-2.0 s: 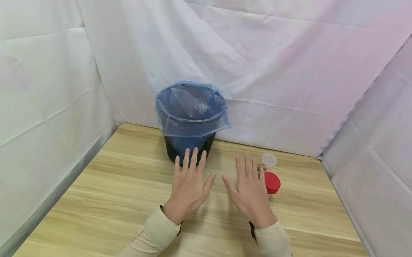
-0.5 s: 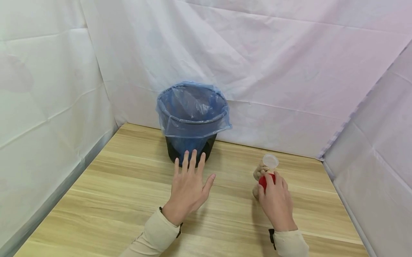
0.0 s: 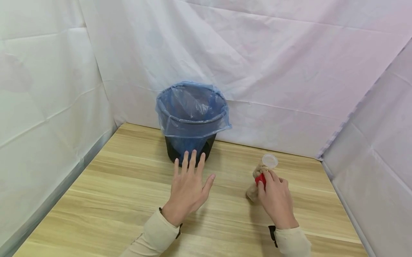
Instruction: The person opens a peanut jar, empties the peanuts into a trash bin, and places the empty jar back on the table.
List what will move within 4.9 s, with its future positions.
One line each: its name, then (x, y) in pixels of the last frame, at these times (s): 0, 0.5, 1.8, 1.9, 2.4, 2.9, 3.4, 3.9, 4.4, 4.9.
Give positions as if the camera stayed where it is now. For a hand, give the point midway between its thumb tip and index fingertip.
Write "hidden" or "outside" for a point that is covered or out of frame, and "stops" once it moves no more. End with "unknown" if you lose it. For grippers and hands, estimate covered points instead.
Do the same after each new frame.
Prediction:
red jar lid: (264, 182) (250, 175) (235, 179) (235, 179) (235, 180) (238, 181) stops
wide clear plastic jar: (254, 191) (236, 179) (221, 181) stops
right hand: (262, 176) (249, 169) (235, 173) (235, 174) (236, 175) (239, 176) (237, 180) (238, 175) (233, 180) (237, 175)

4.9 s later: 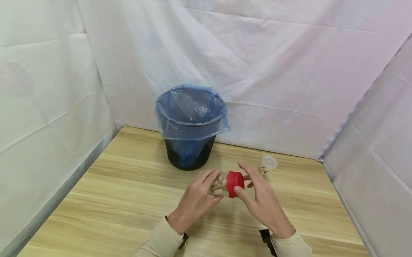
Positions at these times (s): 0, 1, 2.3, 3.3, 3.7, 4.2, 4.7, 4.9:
red jar lid: (235, 184) (233, 183) (231, 183) (232, 186) (233, 185) (234, 186) (250, 178) (255, 182)
wide clear plastic jar: (221, 184) (218, 184) (216, 183) (216, 184) (216, 184) (216, 184) (214, 175) (210, 173)
left hand: (222, 186) (220, 186) (218, 185) (218, 186) (220, 186) (218, 185) (212, 178) (208, 175)
right hand: (236, 176) (235, 176) (231, 185) (229, 188) (232, 179) (230, 186) (246, 178) (252, 181)

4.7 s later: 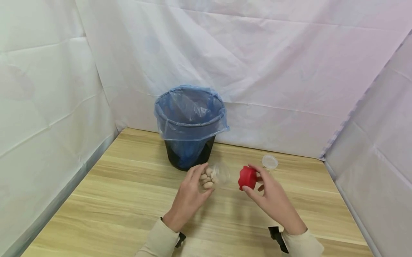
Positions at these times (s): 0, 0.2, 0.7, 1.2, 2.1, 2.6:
red jar lid: (248, 178) (254, 182) (265, 199) (267, 203) stops
wide clear plastic jar: (214, 176) (209, 173) (200, 167) (195, 165) (182, 130) (186, 94)
left hand: (211, 178) (207, 175) (198, 170) (193, 167) (179, 131) (181, 93)
right hand: (245, 178) (252, 181) (264, 197) (264, 200) (253, 142) (235, 100)

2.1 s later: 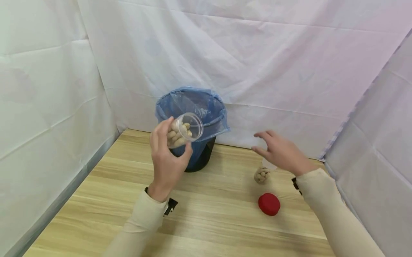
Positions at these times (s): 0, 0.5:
wide clear plastic jar: (183, 131) (187, 95)
left hand: (180, 132) (183, 94)
right hand: (253, 143) (236, 101)

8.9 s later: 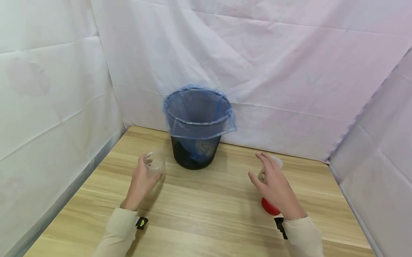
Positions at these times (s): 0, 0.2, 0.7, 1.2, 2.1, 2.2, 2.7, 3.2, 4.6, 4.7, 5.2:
wide clear plastic jar: (154, 164) (155, 170) stops
narrow clear plastic jar: (265, 174) (265, 174) (265, 174) (268, 172) (258, 178) (253, 179) (225, 176) (218, 175) (214, 176) stops
translucent white jar lid: (276, 163) (276, 163) (276, 163) (275, 162) (265, 167) (261, 168) (239, 171) (232, 173) (227, 178) stops
left hand: (153, 165) (154, 169) (153, 172) (161, 161) (206, 175) (209, 176) (224, 182) (218, 178) (213, 176) stops
right hand: (254, 164) (262, 163) (275, 155) (277, 155) (260, 164) (255, 165) (234, 170) (228, 172) (226, 180) stops

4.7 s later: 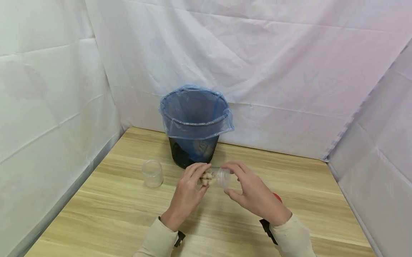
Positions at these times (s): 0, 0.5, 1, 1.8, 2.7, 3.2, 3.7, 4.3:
narrow clear plastic jar: (211, 176) (211, 176) (210, 176) (198, 171) (177, 164) (161, 145) (159, 110) (168, 86)
translucent white jar lid: (223, 178) (224, 176) (224, 176) (242, 170) (252, 190) stops
left hand: (210, 177) (209, 177) (209, 177) (195, 171) (175, 166) (161, 145) (156, 109) (163, 82)
right hand: (222, 180) (221, 178) (221, 173) (238, 170) (250, 194) (251, 171) (245, 130) (232, 90)

